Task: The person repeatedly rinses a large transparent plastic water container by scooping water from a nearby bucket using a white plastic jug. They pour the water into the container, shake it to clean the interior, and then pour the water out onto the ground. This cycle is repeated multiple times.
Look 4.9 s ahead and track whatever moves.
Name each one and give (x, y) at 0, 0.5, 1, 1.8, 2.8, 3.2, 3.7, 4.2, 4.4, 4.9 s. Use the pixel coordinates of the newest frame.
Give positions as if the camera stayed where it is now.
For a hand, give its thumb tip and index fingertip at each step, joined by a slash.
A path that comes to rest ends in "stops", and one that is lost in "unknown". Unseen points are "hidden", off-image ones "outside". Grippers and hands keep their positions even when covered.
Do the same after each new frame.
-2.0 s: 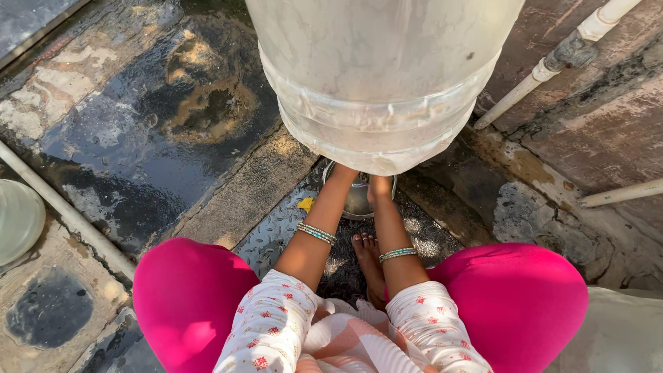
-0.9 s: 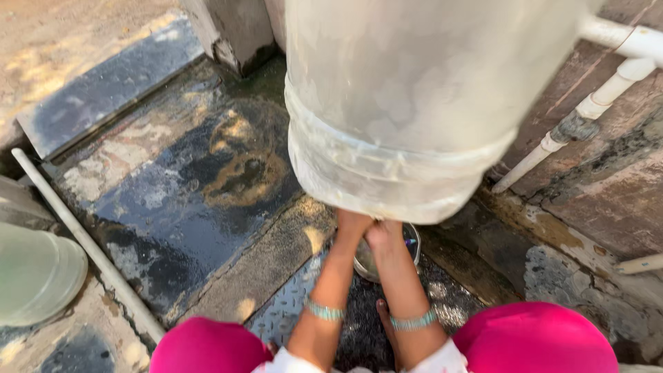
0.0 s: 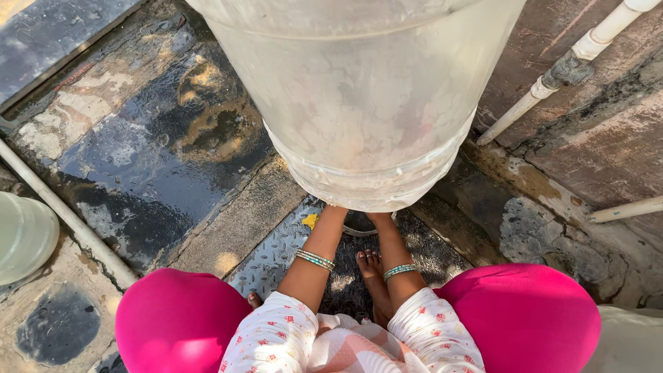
large transparent plastic water container: (365, 83) (386, 18) (431, 48) (327, 85) (329, 7) (365, 40) (313, 75) (131, 121) (143, 143) (238, 155)
handful of small dark pebbles: hidden hidden hidden hidden hidden hidden hidden (370, 157) (388, 153) hidden
left hand: (366, 170)/(347, 159) (381, 148)/(361, 130) (372, 171)/(355, 155) (357, 175)/(340, 163) (359, 168)/(345, 142) (339, 161)/(325, 150) (344, 154)/(329, 146) (345, 132)/(339, 117) (267, 110)/(279, 96) (202, 116)/(248, 99)
right hand: (385, 173)/(373, 162) (385, 129)/(366, 113) (389, 143)/(369, 126) (378, 168)/(362, 158) (368, 162)/(348, 142) (356, 143)/(341, 131) (358, 135)/(347, 126) (385, 141)/(372, 134) (400, 140)/(386, 138) (341, 209)/(352, 182)

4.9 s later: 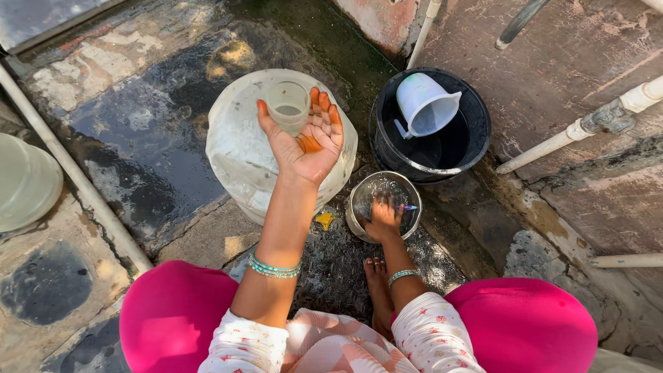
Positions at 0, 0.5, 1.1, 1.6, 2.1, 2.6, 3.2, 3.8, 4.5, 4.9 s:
large transparent plastic water container: (280, 147) (284, 133) (284, 133) (284, 133) (284, 133) (284, 133) (287, 141) (294, 160) stops
white plastic jug: (426, 105) (426, 105) (426, 105) (426, 105) (426, 105) (444, 116) (421, 110) (368, 76) (359, 63) (357, 57)
left hand: (259, 102)/(310, 93) (244, 106)/(311, 101) (233, 85)/(260, 92) (239, 92)/(262, 98) (248, 94)/(266, 97) (238, 96)/(248, 90) (308, 101)/(278, 77) (310, 110)/(283, 86) (322, 128)/(299, 90) (318, 131)/(260, 107)
right hand: (361, 214)/(376, 190) (412, 102)/(422, 108) (406, 132)/(402, 133) (393, 116)/(386, 116) (355, 63)/(344, 41) (419, 149)/(416, 146) (421, 114)/(426, 102) (382, 95)/(391, 68) (354, 87)/(352, 59) (352, 97)/(361, 65)

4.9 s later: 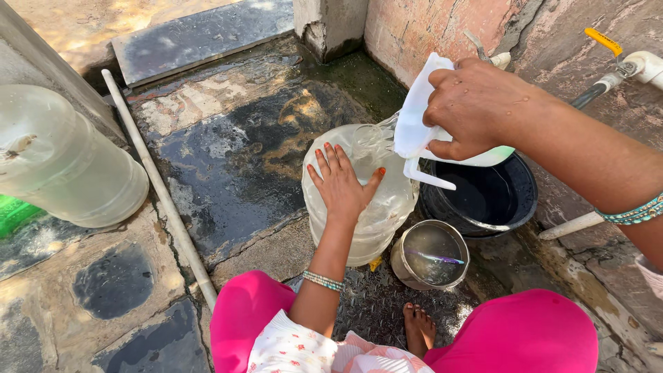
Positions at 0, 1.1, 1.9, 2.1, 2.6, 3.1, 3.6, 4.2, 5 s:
large transparent plastic water container: (360, 195) (368, 191) (368, 191) (368, 191) (343, 197) (352, 140) (362, 93) (354, 182) (356, 138)
white plastic jug: (448, 119) (487, 128) (478, 195) stops
left hand: (384, 173)/(335, 147) (356, 193)/(348, 176) (324, 179)/(298, 166) (348, 205)/(295, 183) (304, 242)/(242, 208) (201, 176)/(200, 168) (238, 131)/(193, 86) (267, 140)/(229, 153) (257, 144)/(231, 129)
right hand: (436, 148)/(445, 125) (478, 167)/(487, 156) (458, 119)/(452, 91) (395, 126)/(397, 99) (324, 133)/(343, 120) (533, 99)/(523, 89) (521, 119)/(504, 112) (469, 165)/(458, 183) (493, 139)/(473, 160)

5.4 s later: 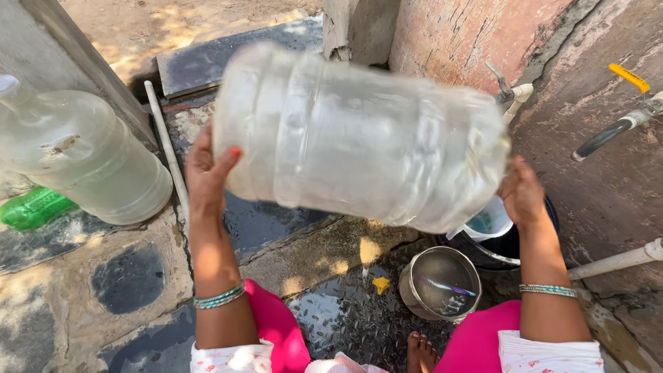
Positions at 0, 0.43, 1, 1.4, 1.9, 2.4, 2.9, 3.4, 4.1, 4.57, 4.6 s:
large transparent plastic water container: (360, 140) (376, 123) (370, 124) (369, 146) (372, 134) (373, 163) (375, 125) (375, 149) (377, 128) (362, 234) (363, 235)
left hand: (239, 156)/(228, 128) (278, 182)/(224, 122) (205, 154)/(205, 141) (272, 157)/(231, 128) (234, 155)/(229, 142) (282, 159)/(252, 144) (247, 177)/(228, 133) (284, 166)/(249, 130) (256, 201)/(195, 139) (289, 182)/(255, 197) (290, 183)/(256, 199)
right hand: (509, 169)/(498, 158) (523, 152)/(497, 154) (530, 160)/(505, 146) (521, 165)/(501, 159) (538, 156)/(519, 149) (507, 178)/(495, 177) (543, 161)/(526, 150) (509, 170)/(489, 174) (556, 149)/(537, 130) (475, 207)/(472, 222) (475, 209)/(472, 225)

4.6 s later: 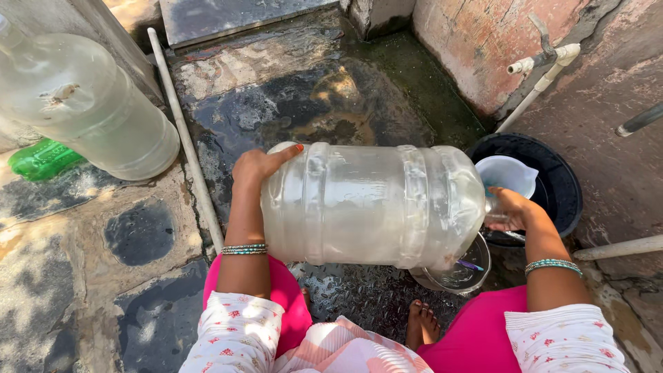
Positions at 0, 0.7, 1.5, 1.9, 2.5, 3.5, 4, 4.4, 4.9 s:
large transparent plastic water container: (373, 205) (402, 112) (409, 93) (374, 168) (420, 96) (468, 129) (464, 94) (500, 141) (504, 122)
left hand: (299, 146)/(262, 161) (280, 130)/(246, 80) (287, 159)/(226, 77) (298, 129)/(261, 131) (282, 143)/(247, 83) (640, 210)/(605, 48) unknown
right hand: (491, 186)/(486, 202) (541, 152)/(533, 149) (611, 131)/(579, 117) (501, 177)/(487, 185) (591, 135)/(575, 115) (485, 169)/(466, 156) (443, 156)/(427, 143) (434, 184)/(420, 171) (464, 186)/(453, 172)

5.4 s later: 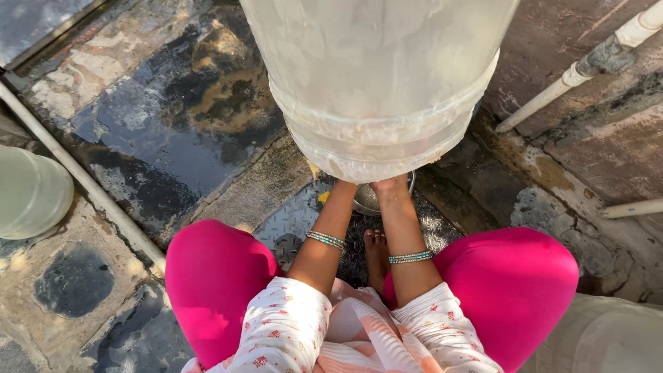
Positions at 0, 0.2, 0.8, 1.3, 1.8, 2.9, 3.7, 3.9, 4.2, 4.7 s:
large transparent plastic water container: (381, 67) (384, 70) outside (417, 23) (461, 55) (389, 22) (138, 83) (240, 94) (271, 99) (266, 101)
white plastic jug: hidden hidden hidden hidden hidden hidden (390, 96) (400, 93) (422, 72) (413, 109)
left hand: (373, 140)/(364, 128) (380, 147)/(371, 136) (377, 115)/(365, 104) (384, 130)/(373, 119) (392, 147)/(381, 138) (356, 149)/(346, 143) (295, 64)/(305, 60) (207, 61)/(234, 39) (230, 55)/(264, 28) (233, 60)/(277, 42)
right hand: (398, 138)/(381, 129) (402, 157)/(386, 151) (376, 113)/(362, 102) (388, 125)/(375, 114) (403, 137)/(392, 128) (378, 131)/(362, 122) (395, 130)/(393, 107) (405, 114)/(406, 107) (448, 75)/(440, 79) (418, 93)/(430, 97)

